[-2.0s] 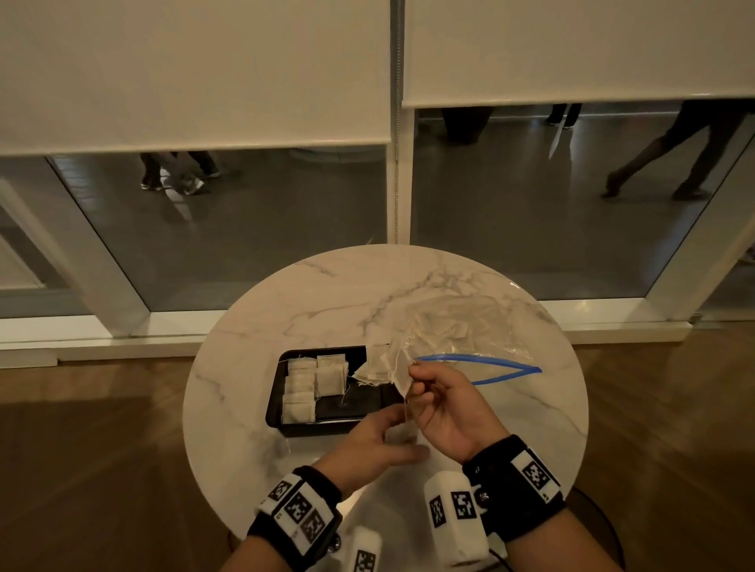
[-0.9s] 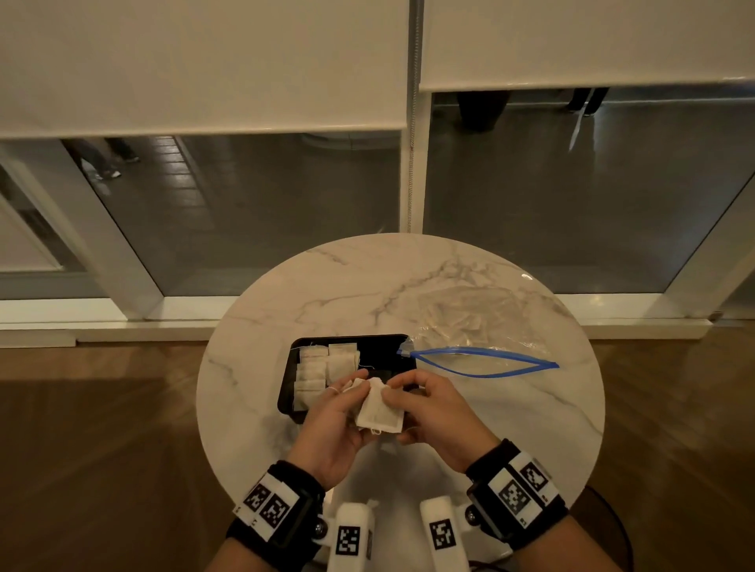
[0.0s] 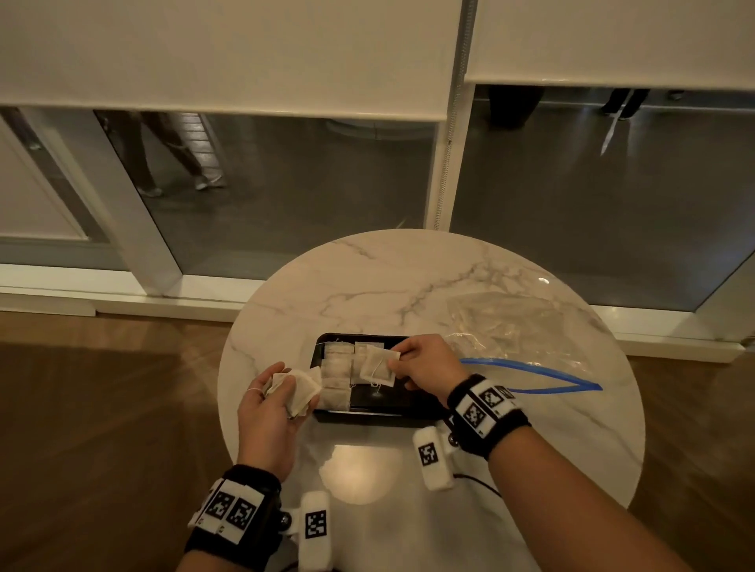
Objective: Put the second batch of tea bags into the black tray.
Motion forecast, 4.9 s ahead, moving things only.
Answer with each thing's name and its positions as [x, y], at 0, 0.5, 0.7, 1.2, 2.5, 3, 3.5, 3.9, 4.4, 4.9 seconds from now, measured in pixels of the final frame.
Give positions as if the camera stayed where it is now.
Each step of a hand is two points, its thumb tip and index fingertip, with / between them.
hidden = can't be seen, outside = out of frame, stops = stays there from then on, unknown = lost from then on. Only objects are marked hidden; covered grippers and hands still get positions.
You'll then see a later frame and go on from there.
bunch of white tea bags: [298, 388] [295, 397] [295, 398] [293, 398] [294, 399] [308, 387] [334, 383] [323, 388] [305, 396] [302, 396]
white tea bag: [379, 366] [360, 376] [359, 375] [362, 376] [362, 379] [362, 366] stops
white tea bag: hidden hidden hidden hidden hidden hidden [356, 389] [372, 369] [367, 385] [365, 388]
left hand: [293, 377]/[288, 360] [291, 385]/[286, 370] [290, 385]/[283, 370] [289, 387]/[282, 370] [289, 387]/[283, 371] [308, 378]/[296, 358] [347, 377]/[327, 353] [321, 376]/[314, 358] [304, 388]/[294, 369] [304, 389]/[295, 369]
right hand: [388, 363]/[389, 356] [372, 379]/[368, 370] [371, 378]/[368, 369] [383, 368]/[375, 355] [370, 364]/[365, 356] [366, 341]/[365, 339] [359, 384]/[362, 383] [388, 360]/[388, 358] [381, 383]/[374, 378] [371, 384]/[372, 378]

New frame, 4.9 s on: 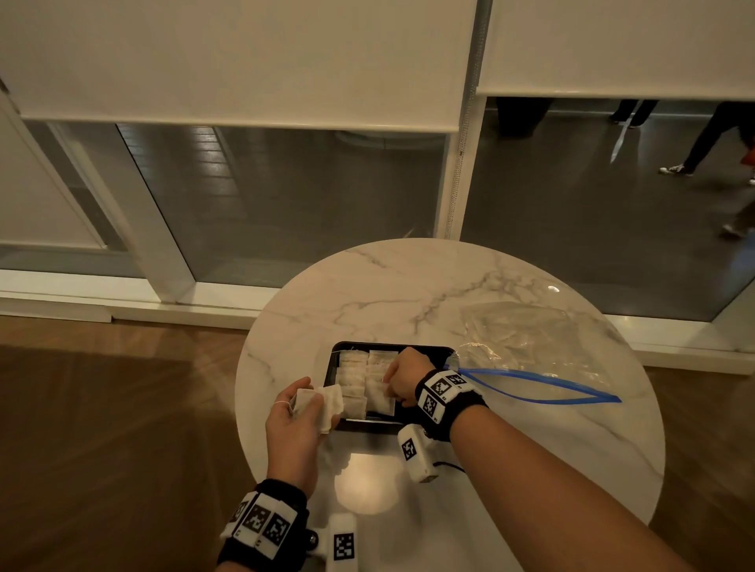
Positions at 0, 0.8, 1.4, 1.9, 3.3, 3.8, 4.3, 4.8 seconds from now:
bunch of white tea bags: [320, 403] [324, 399] [351, 390] [356, 392] [306, 410] [306, 409] [306, 408] [321, 401]
white tea bag: [380, 396] [380, 393] hidden hidden [377, 380] stops
white tea bag: hidden hidden [374, 384] [389, 392] [385, 402] [376, 404] [377, 404] [376, 393]
left hand: [322, 397]/[312, 377] [321, 389]/[314, 372] [335, 390]/[341, 362] [364, 387]/[350, 359] [312, 399]/[294, 382] [310, 398]/[295, 381] [310, 399]/[294, 381] [327, 394]/[309, 375]
right hand: [385, 392]/[387, 386] [405, 384]/[390, 375] [380, 370]/[376, 379] [388, 379]/[390, 377] [401, 394]/[388, 388] [395, 398]/[383, 389] [395, 397]/[387, 381] [394, 364]/[393, 369]

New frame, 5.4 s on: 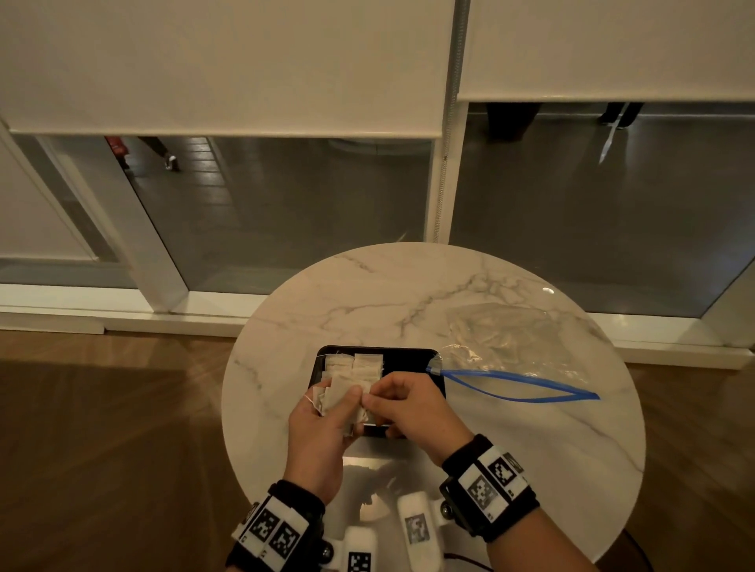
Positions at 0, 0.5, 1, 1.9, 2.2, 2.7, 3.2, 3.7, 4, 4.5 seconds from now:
bunch of white tea bags: [341, 397] [344, 401] [334, 403] [288, 423] stops
white tea bag: [359, 397] [365, 393] [361, 383] [362, 411] [359, 409] [348, 400] [346, 405] stops
left hand: [357, 390]/[351, 378] [355, 385]/[359, 378] [355, 390]/[354, 389] [298, 407]/[297, 404] [299, 407]/[299, 404] [299, 409]/[303, 410] [297, 408]/[298, 406] stops
right hand: [362, 396]/[365, 396] [377, 375]/[376, 377] [372, 373]/[372, 371] [368, 409]/[368, 401] [365, 410]/[368, 397] [344, 400]/[342, 396] [348, 400]/[339, 388] [342, 403]/[334, 387] [354, 395]/[341, 382] [377, 391]/[365, 384]

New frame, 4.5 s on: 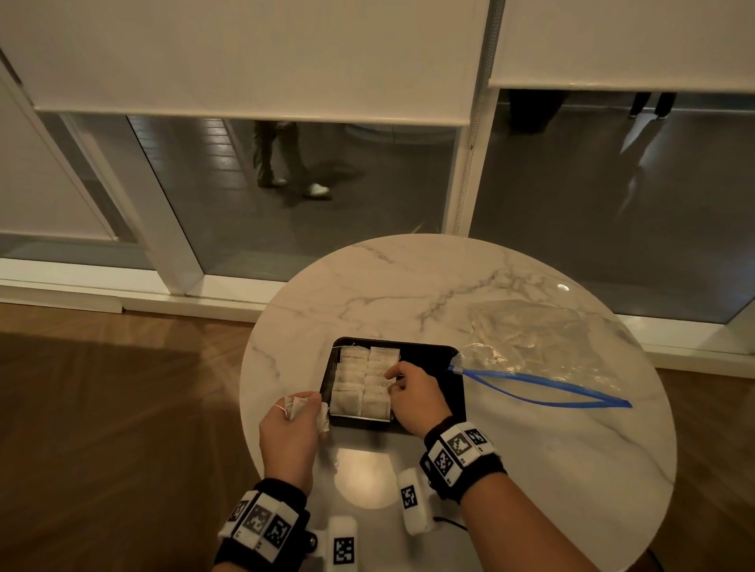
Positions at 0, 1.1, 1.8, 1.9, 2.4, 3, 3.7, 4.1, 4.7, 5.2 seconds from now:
black plastic tray: [393, 386] [393, 386] [393, 386] [393, 386] [377, 390] [373, 386] stops
bunch of white tea bags: [304, 409] [363, 392] [347, 393] [346, 394] [342, 428] [350, 417] [348, 414] [349, 415] [346, 414] [341, 397]
white tea bag: hidden [378, 390] [385, 374] [391, 370] [406, 391] [393, 369] [395, 364] [392, 361] stops
left hand: [315, 397]/[316, 394] [368, 384]/[374, 373] [377, 386]/[364, 374] [372, 392]/[359, 380] [350, 437]/[356, 420] [369, 413]/[370, 410] [363, 410]/[364, 405] [362, 411]/[363, 406] [362, 411]/[363, 406] [335, 389]/[343, 377]
right hand: [397, 385]/[385, 377] [379, 389]/[385, 390] [389, 384]/[394, 381] [398, 377]/[405, 375] [418, 391]/[415, 387] [412, 356]/[404, 359] [414, 349]/[408, 351] [419, 348]/[412, 346] [404, 362]/[406, 357] [399, 357]/[392, 358]

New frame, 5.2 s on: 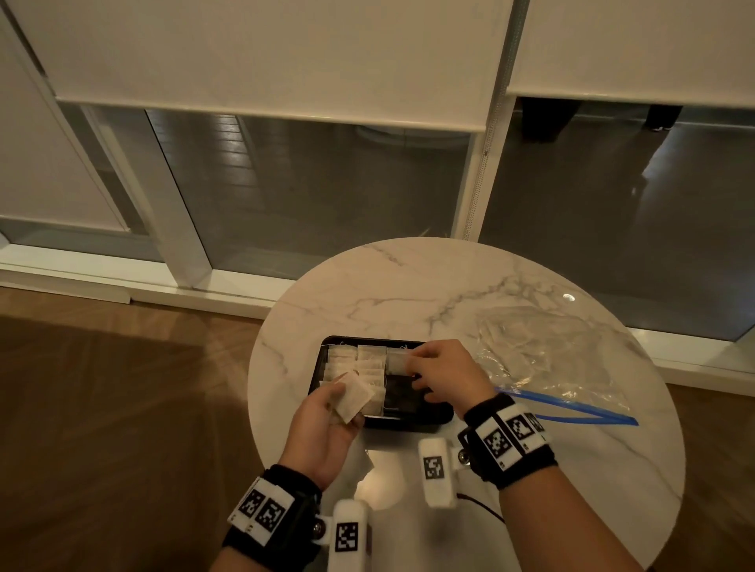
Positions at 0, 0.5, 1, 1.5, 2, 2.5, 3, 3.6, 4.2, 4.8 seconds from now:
white tea bag: hidden [381, 386] [392, 382] [409, 366] [401, 368] [399, 367] [399, 367] [400, 366] [405, 368] hidden
white tea bag: hidden hidden hidden [347, 406] [343, 410] [343, 409] [344, 409] [340, 405] [382, 395] [396, 382]
left hand: [345, 388]/[353, 376] [375, 389]/[371, 369] [372, 392]/[370, 379] [358, 402]/[368, 393] [354, 408]/[360, 398] [353, 407]/[360, 400] [354, 408]/[362, 402] [353, 402]/[359, 394] [378, 389]/[380, 379] [383, 392]/[382, 382]
right hand: [410, 358]/[403, 359] [392, 380]/[392, 378] [406, 374]/[404, 373] [418, 356]/[418, 361] [418, 368]/[413, 363] [417, 359]/[413, 361] [418, 359]/[413, 353] [417, 357]/[409, 348] [408, 378]/[406, 369] [402, 385]/[405, 380]

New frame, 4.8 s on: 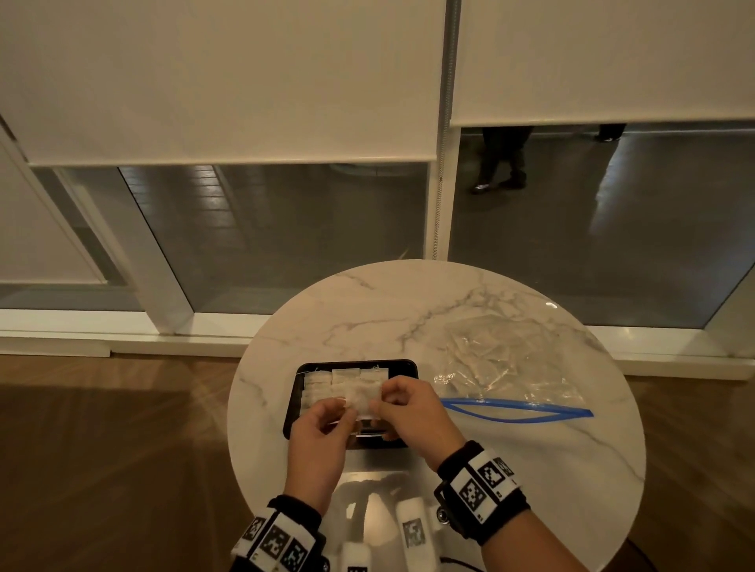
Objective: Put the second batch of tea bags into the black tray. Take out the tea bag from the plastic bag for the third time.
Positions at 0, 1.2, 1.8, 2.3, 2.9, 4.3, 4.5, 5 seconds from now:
left hand: [352, 410]/[351, 400] [336, 432]/[344, 436] [338, 431]/[343, 432] [339, 430]/[343, 430] [338, 430]/[343, 430] [464, 423]/[463, 416] [455, 414]/[464, 397] [462, 396]/[473, 365]
right hand: [368, 401]/[371, 396] [386, 384]/[385, 379] [384, 386]/[381, 384] [384, 375]/[369, 372] [381, 381]/[371, 375] [499, 420]/[487, 413] [499, 422]/[487, 399] [487, 409]/[476, 413]

